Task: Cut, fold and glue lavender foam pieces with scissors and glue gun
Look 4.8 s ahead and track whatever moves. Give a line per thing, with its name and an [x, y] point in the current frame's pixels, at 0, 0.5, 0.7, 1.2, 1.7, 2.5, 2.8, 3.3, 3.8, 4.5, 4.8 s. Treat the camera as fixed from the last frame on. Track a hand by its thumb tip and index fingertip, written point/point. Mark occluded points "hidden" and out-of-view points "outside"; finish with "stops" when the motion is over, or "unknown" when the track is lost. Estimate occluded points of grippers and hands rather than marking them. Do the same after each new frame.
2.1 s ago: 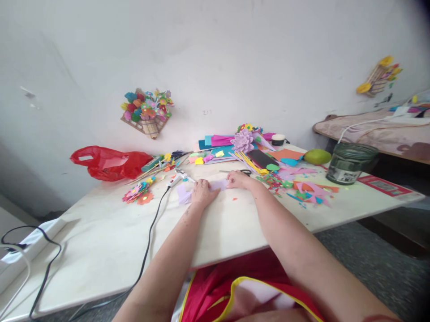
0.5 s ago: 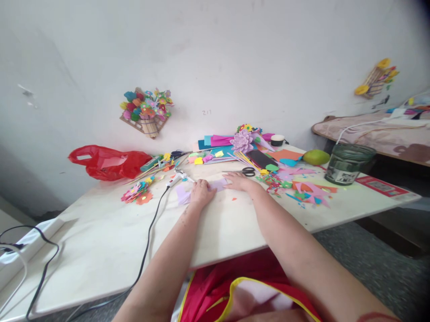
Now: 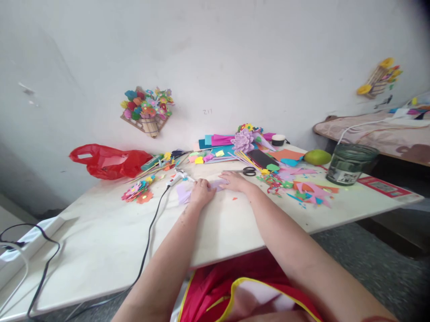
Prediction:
right hand: [220, 186]/[219, 177] [225, 185]/[221, 180] [225, 184]/[222, 177] [218, 186]/[213, 181] [217, 185]/[215, 182] [230, 184]/[227, 184] [220, 186]/[217, 185] stops

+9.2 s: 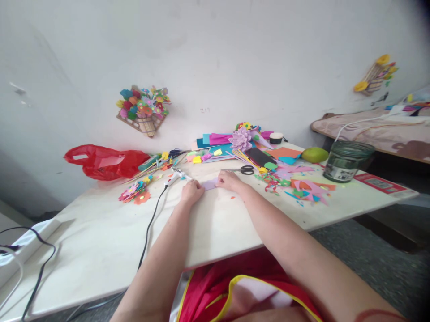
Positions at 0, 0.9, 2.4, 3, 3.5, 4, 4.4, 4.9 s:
left hand: [202, 189]/[201, 190] [202, 187]/[209, 186] [214, 193]/[216, 190] [209, 191]/[209, 191] [199, 185]/[198, 182] unknown
right hand: [216, 186]/[220, 186] [215, 184]/[211, 178] [218, 181]/[215, 177] [218, 181]/[215, 178] [211, 185]/[205, 182] [213, 185]/[207, 184] [211, 189]/[205, 188] [210, 190]/[207, 190]

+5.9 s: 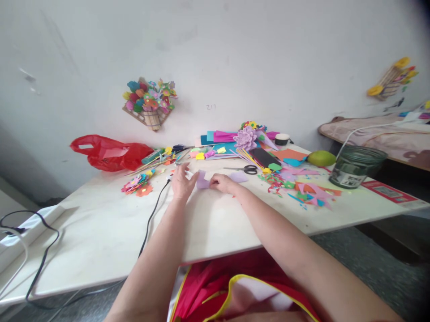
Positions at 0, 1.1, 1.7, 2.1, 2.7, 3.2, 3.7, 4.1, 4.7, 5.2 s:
left hand: [199, 173]/[192, 168] [203, 187]/[199, 189] [202, 188]/[200, 190] [201, 187]/[200, 186] [202, 188]/[202, 179] [205, 188]/[201, 178] [205, 187]/[201, 177] [207, 186]/[198, 174] [208, 187]/[200, 175] [199, 187]/[192, 177]

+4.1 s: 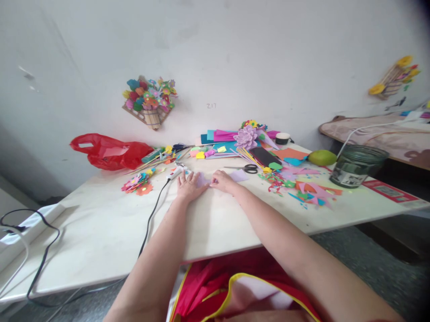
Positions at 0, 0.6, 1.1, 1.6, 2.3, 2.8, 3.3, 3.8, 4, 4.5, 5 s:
left hand: [207, 185]/[199, 173] [208, 186]/[200, 174] [199, 186]/[192, 176] [206, 184]/[198, 173] [200, 184]/[196, 180] [190, 182]/[192, 182] [203, 180]/[203, 176] [207, 183]/[207, 184] stops

